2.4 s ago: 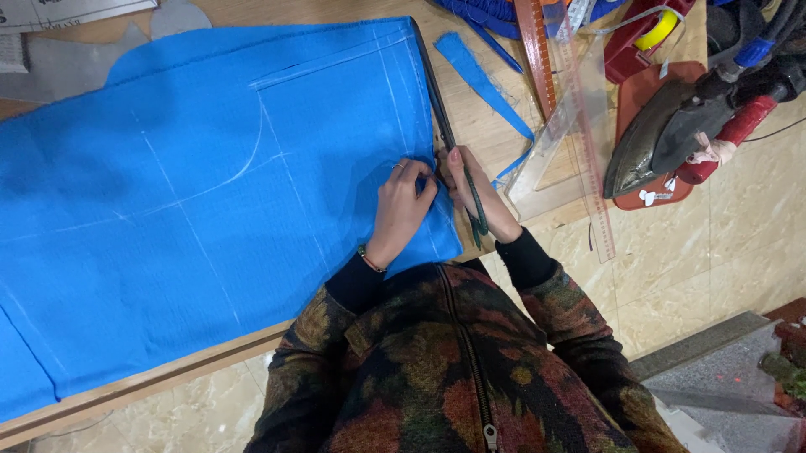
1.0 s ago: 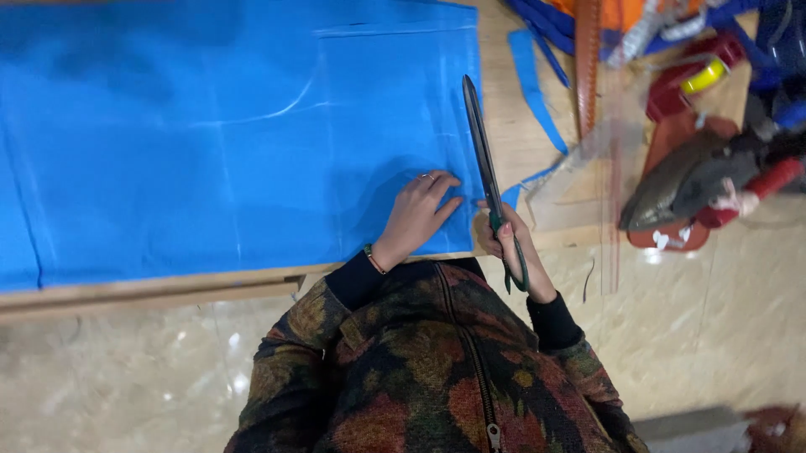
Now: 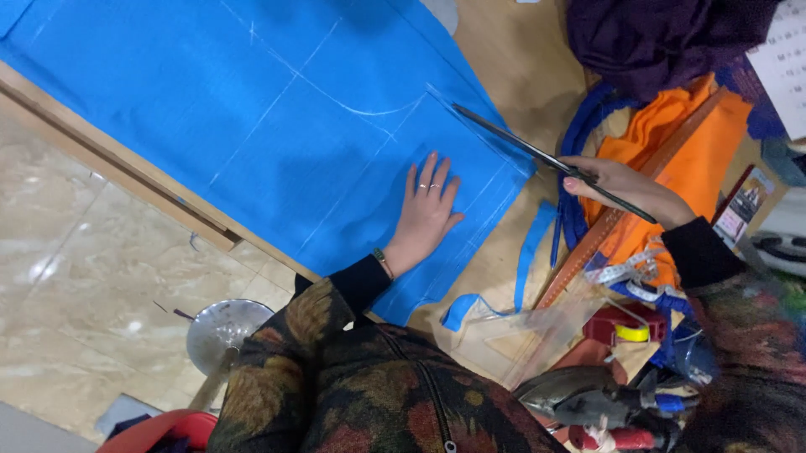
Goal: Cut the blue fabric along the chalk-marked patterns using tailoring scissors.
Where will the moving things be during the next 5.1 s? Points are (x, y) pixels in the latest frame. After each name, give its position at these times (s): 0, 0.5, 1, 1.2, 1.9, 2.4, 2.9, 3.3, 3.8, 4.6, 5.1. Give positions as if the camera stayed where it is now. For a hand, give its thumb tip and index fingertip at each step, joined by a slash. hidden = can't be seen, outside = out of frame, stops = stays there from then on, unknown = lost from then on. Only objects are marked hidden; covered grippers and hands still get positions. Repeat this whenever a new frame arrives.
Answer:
large tailoring scissors: (554, 164) (561, 121) (554, 43) (550, 27) (542, 11) (543, 20) (543, 18) (542, 16) (547, 20) (532, 38) (528, 40)
left hand: (466, 215)/(458, 182) (491, 180)/(475, 128) stops
right hand: (562, 183)/(553, 160) (573, 141)/(561, 120) (568, 72)/(542, 43) (566, 54)/(543, 33) (552, 36)/(531, 18) (559, 43)/(538, 27) (552, 43)/(533, 20) (550, 46)/(535, 20) (552, 49)/(539, 27) (543, 64)/(529, 57) (540, 64)/(528, 55)

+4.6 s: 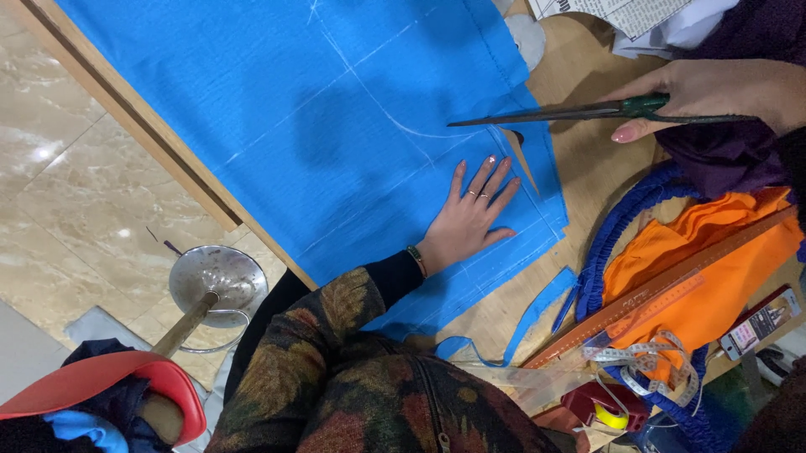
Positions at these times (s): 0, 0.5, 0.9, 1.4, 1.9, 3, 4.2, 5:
large tailoring scissors: (611, 109) (606, 113) (582, 124) (572, 138) (562, 147) (535, 166) (509, 188) (482, 187)
left hand: (518, 235)/(520, 178) (518, 234)/(521, 177) (518, 234)/(520, 178) (518, 234)/(520, 177) (518, 235)/(520, 178) (517, 235)/(519, 181) (506, 251)/(510, 202) (446, 237)/(461, 184)
right hand: (613, 143)/(600, 126) (611, 146)/(599, 124) (588, 158)/(578, 132) (579, 168)/(560, 149) (563, 176)/(565, 168) (532, 191)/(546, 195) (495, 206)/(518, 217) (470, 203)/(495, 218)

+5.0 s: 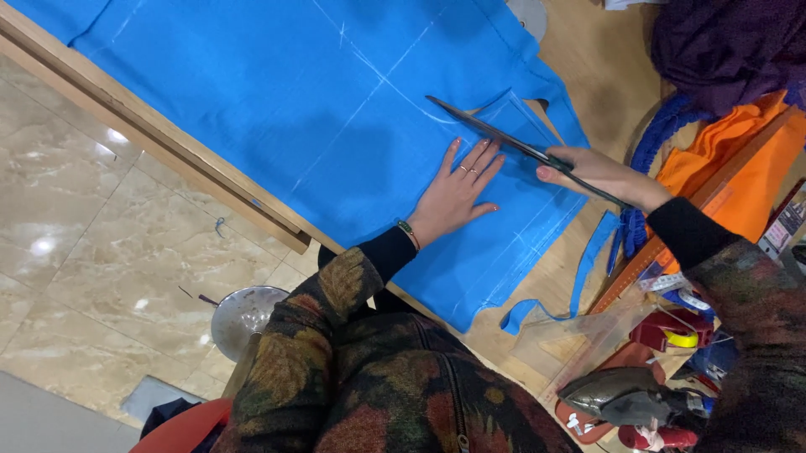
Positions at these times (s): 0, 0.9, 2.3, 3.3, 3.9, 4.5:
large tailoring scissors: (531, 151) (496, 154) (452, 125) (410, 90) (374, 51) (361, 35)
left hand: (501, 207)/(505, 155) (500, 208)/(500, 157) (501, 205)/(489, 162) (494, 206)/(481, 168) (494, 205)/(491, 156) (497, 206)/(496, 154)
right hand: (528, 166)/(547, 176) (489, 161)/(495, 176) (446, 132)/(466, 168) (400, 99)/(418, 129) (358, 52)/(384, 98) (343, 33)/(374, 88)

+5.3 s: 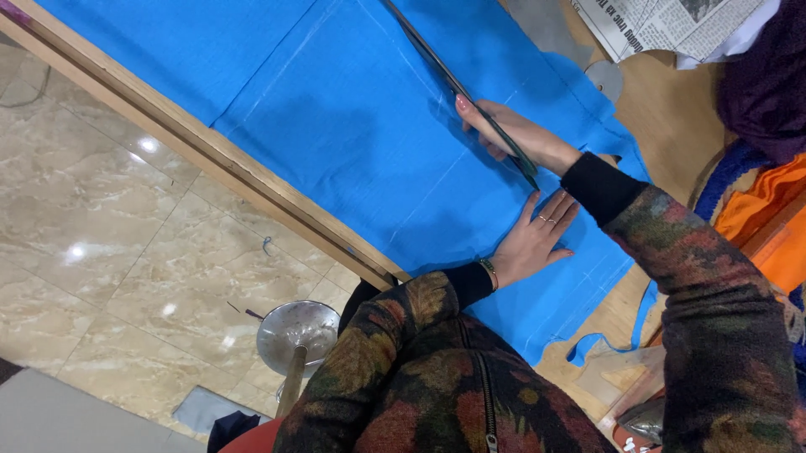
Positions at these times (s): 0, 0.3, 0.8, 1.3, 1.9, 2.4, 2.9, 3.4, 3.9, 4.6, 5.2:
large tailoring scissors: (460, 92) (452, 84) (443, 69) (437, 64) (435, 61) (433, 59) (578, 150) (622, 315) (631, 324) (643, 272) (642, 267)
left hand: (577, 252)/(578, 204) (576, 252)/(578, 202) (573, 250)/(578, 203) (572, 251)/(577, 205) (572, 252)/(577, 205) (572, 252)/(576, 207) (573, 255)/(565, 212) (584, 259)/(590, 214) (567, 225)/(575, 192) (522, 26)/(525, 33) (549, 234)/(566, 213)
right hand: (456, 98)/(462, 131) (446, 92)/(457, 126) (434, 76)/(449, 112) (429, 69)/(446, 107) (426, 67)/(445, 102) (422, 65)/(450, 97) (580, 179)/(561, 186) (611, 327)/(622, 332) (620, 343)/(650, 344) (629, 291)/(664, 292) (635, 286)/(667, 284)

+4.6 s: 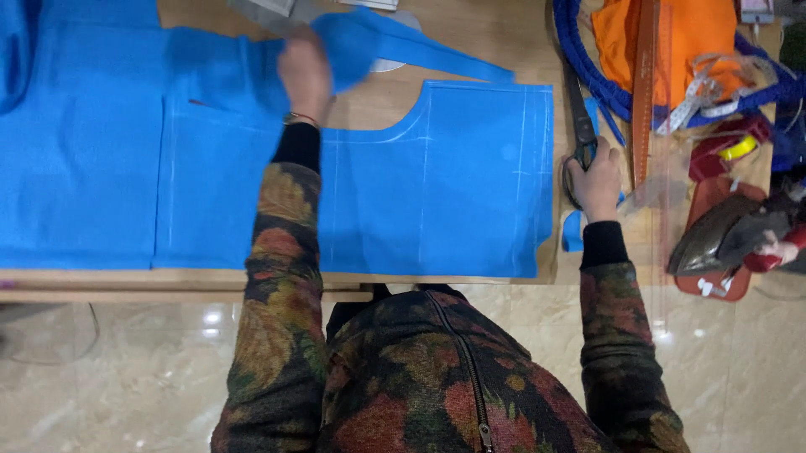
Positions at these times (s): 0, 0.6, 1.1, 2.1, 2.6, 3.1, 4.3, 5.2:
large tailoring scissors: (582, 132) (584, 125) (595, 109) (566, 135) stops
chalk-marked blue fabric panel: (371, 201) (371, 201) (371, 201) (362, 208) (351, 201) (426, 183) (380, 182) (403, 152)
left hand: (310, 41)/(317, 44) (452, 164)/(448, 138) (477, 199)/(470, 176) (204, 238)/(175, 240) (177, 212)/(146, 212) (401, 212)/(390, 191) (316, 193)/(308, 186) (369, 208)/(374, 195)
right hand: (569, 157)/(598, 135) (577, 149)/(601, 127) (555, 133)/(578, 118) (508, 179)/(522, 162) (400, 190)/(406, 179) (474, 208)/(491, 197) (377, 212)/(387, 176) (381, 196)/(415, 166)

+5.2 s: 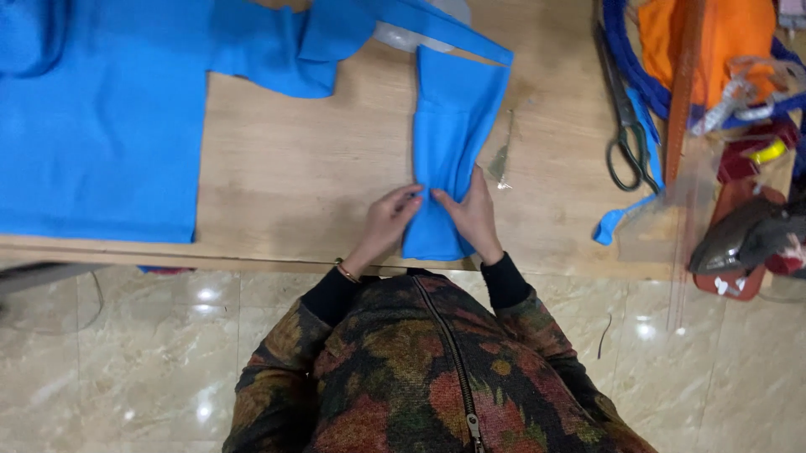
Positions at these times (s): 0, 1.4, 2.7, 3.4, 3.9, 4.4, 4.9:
chalk-marked blue fabric panel: (450, 145) (484, 52) stops
large blue fabric sheet: (107, 113) (225, 173) (310, 149) (343, 151) (385, 157) (384, 168) (391, 142)
left hand: (422, 199)/(425, 187) (333, 230)/(332, 218) (193, 187)/(200, 195) (307, 87)/(275, 66) (215, 159)/(194, 149) (307, 55)/(302, 43) (288, 50)/(278, 50)
right hand: (431, 187)/(464, 159) (320, 115)/(315, 81) (454, 115)/(439, 94) (358, 79)/(362, 50) (497, 137)/(510, 118) (335, 98)/(332, 45) outside

